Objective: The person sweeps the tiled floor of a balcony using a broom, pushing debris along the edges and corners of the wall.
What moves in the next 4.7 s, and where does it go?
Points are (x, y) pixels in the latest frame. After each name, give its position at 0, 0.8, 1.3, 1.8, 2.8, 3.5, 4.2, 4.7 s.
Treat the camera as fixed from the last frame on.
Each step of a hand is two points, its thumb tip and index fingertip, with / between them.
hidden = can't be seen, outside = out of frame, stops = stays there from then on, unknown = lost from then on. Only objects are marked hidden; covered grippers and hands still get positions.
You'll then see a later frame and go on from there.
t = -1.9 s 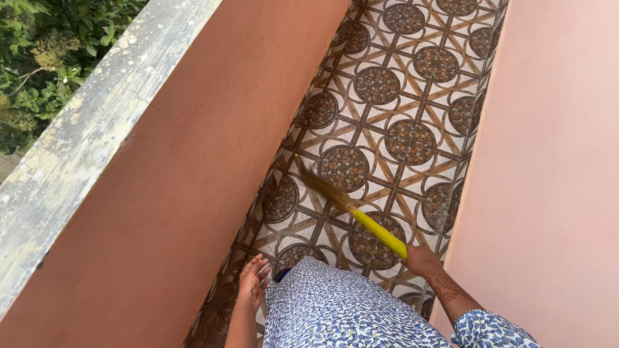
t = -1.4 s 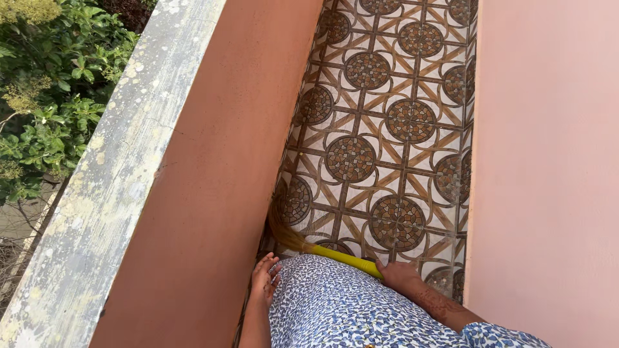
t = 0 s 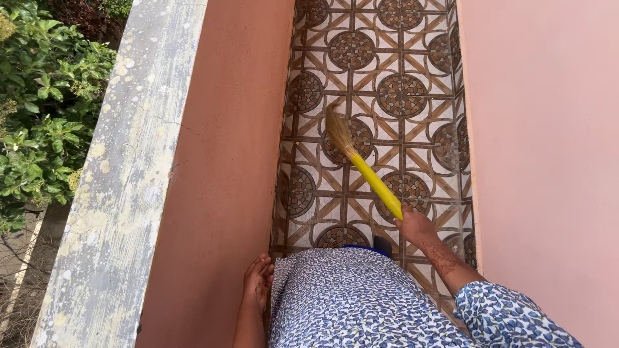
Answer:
grass broom with yellow handle: (362, 165) (402, 204) (362, 244) (420, 240) (433, 237) (460, 274) (505, 284) (477, 180)
left hand: (263, 260)/(264, 255) (271, 250)/(272, 245) (299, 228)/(299, 223) (298, 237)/(299, 233) (322, 229)/(323, 226) (361, 208)/(363, 206) (391, 189)/(391, 189) (394, 164)/(394, 165)
right hand: (395, 220)/(405, 204) (449, 249)/(454, 234) (435, 287)/(428, 270) (474, 282)/(475, 281) (484, 324)/(476, 296) (432, 309)/(441, 299) (466, 295)/(472, 295) (468, 216)/(464, 214)

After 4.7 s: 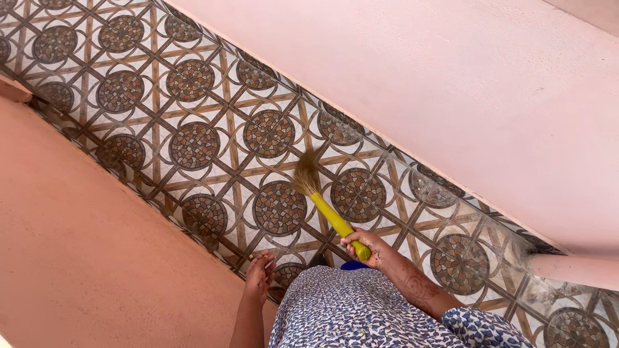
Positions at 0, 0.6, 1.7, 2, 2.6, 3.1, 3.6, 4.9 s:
grass broom with yellow handle: (322, 204) (382, 228) (398, 208) (340, 186) (402, 188) (327, 200) (398, 250) (313, 297)
left hand: (265, 256)/(267, 251) (270, 246)/(273, 242) (270, 238)/(273, 235) (273, 233)/(275, 230) (267, 238)/(269, 235) (280, 254)/(281, 249) (289, 311)/(290, 303) outside
right hand: (344, 240)/(343, 234) (370, 255)/(373, 254) (389, 237)/(391, 237) (366, 231)/(370, 214) (406, 221)/(407, 222) (370, 242)/(371, 229) (409, 286)/(410, 283) (367, 328)/(360, 303)

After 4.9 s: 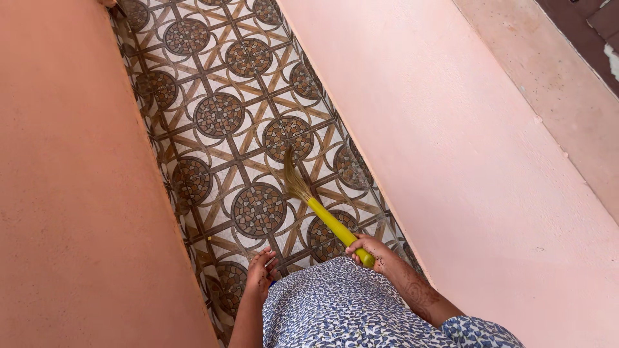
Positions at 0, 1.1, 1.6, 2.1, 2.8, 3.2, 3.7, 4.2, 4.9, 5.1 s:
grass broom with yellow handle: (317, 207) (338, 187) (355, 219) (322, 185) (306, 207) (346, 194) (324, 217) (356, 201) (305, 195) (339, 197)
left hand: (265, 253)/(268, 248) (267, 237)/(271, 233) (264, 243)/(268, 238) (257, 248)/(261, 243) (247, 252)/(251, 247) (247, 251)/(252, 245) (243, 259)/(247, 253) (234, 269)/(238, 262) (222, 281)/(226, 274) (224, 282)/(228, 274)
right hand: (349, 249)/(351, 235) (372, 236)/(371, 224) (367, 260)/(369, 253) (357, 242)/(362, 221) (328, 247)/(330, 238) (367, 255)/(375, 235) (340, 252)/(341, 247) (376, 243)/(376, 235) (354, 229)/(350, 218) (371, 241)/(379, 226)

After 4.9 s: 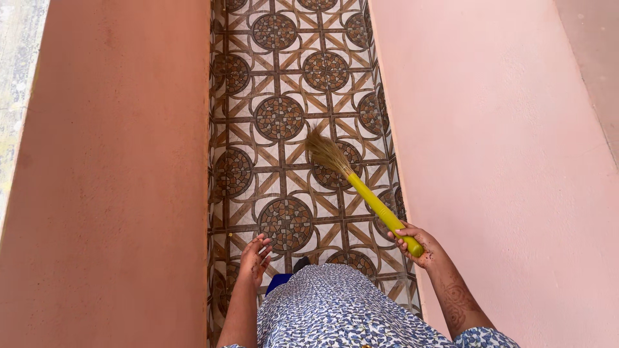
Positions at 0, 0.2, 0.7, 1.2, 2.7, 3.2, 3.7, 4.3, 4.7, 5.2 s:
grass broom with yellow handle: (359, 186) (390, 198) (364, 217) (388, 208) (352, 281) (401, 317) (343, 312) outside (337, 345) outside
left hand: (258, 240)/(262, 236) (261, 242)/(264, 237) (263, 243)/(267, 238) (258, 253)/(262, 248) outside outside outside outside outside outside
right hand: (399, 232)/(396, 221) (412, 248)/(421, 237) (374, 253)/(375, 251) (402, 259)/(402, 249) (390, 321)/(386, 313) (405, 343)/(405, 340) outside/(380, 346) outside outside outside

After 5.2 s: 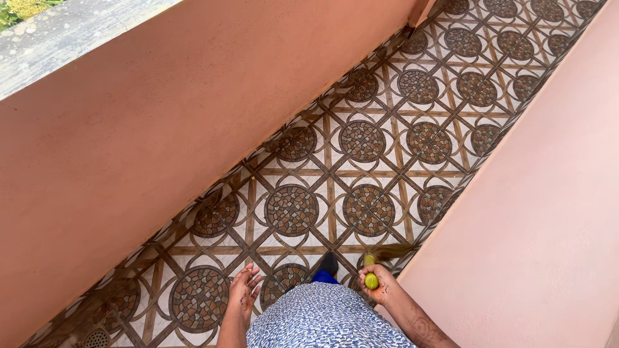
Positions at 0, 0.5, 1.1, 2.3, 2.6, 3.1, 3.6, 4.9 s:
grass broom with yellow handle: (370, 260) (386, 219) (374, 220) (405, 208) (368, 175) (371, 248) (396, 172) (301, 205)
left hand: (249, 268)/(252, 263) (253, 274)/(256, 268) (249, 285)/(251, 279) (273, 297)/(273, 291) (276, 300)/(274, 293) (276, 291)/(275, 283) (277, 288)/(276, 281) (271, 295)/(269, 288)
right hand: (360, 268)/(361, 269) (378, 263)/(378, 262) (378, 228)/(375, 230) (459, 238)/(455, 217) (422, 226)/(416, 204) (436, 257)/(419, 242) (430, 222)/(430, 198) (367, 225)/(356, 210)

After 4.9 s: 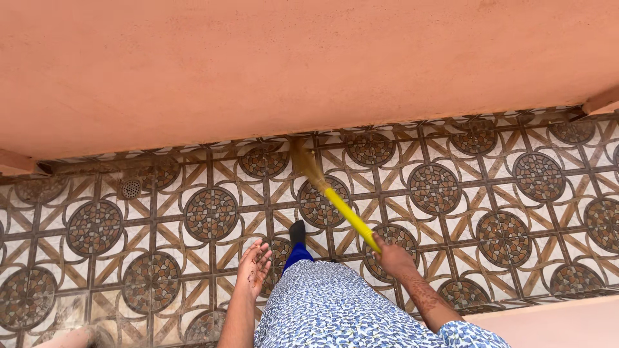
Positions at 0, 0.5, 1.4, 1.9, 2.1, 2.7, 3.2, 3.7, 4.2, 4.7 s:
grass broom with yellow handle: (332, 195) (366, 211) (298, 187) (404, 178) (358, 171) (382, 210) (347, 182) (438, 234) (376, 206) (449, 233)
left hand: (257, 247)/(260, 241) (246, 209)/(250, 204) (238, 185)/(242, 181) (244, 185)/(248, 181) (255, 183)/(260, 180) (272, 170)/(277, 170) (288, 164)/(292, 164) (295, 158)/(300, 158) stops
right hand: (375, 254)/(376, 234) (398, 260)/(403, 244) (338, 231)/(342, 216) (384, 217)/(403, 214) (368, 226)/(382, 210) (403, 263)/(412, 247) (378, 241)/(383, 225) (450, 285)/(457, 273) (412, 280)/(418, 262) (457, 276)/(455, 290)

